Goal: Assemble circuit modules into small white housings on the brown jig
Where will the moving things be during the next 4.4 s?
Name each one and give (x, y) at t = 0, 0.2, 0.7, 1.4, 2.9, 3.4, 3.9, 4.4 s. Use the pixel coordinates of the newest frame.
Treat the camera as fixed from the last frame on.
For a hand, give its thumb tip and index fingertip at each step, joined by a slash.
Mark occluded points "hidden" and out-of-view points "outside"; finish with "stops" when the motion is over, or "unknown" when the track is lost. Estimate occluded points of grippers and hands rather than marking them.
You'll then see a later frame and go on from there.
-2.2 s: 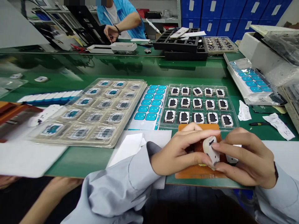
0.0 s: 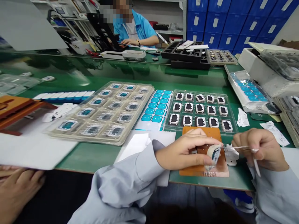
small white housing with circuit module: (214, 156) (211, 154) (197, 152) (193, 138) (176, 110) stops
white adhesive backing liner: (256, 166) (271, 144) (277, 119) (233, 153) (229, 149) (231, 143) (229, 149) hidden
left hand: (217, 168)/(225, 149) (212, 160)/(222, 144) (197, 152)/(212, 145) (190, 135)/(205, 129) (173, 98)/(182, 103) (174, 99)/(182, 102) (175, 102)/(182, 105) (175, 101)/(182, 106)
right hand: (256, 156)/(255, 157) (272, 130)/(267, 136) (287, 112)/(275, 117) (228, 162)/(228, 145) (236, 154)/(227, 147) (236, 147)/(228, 141) (238, 154)/(226, 149) unknown

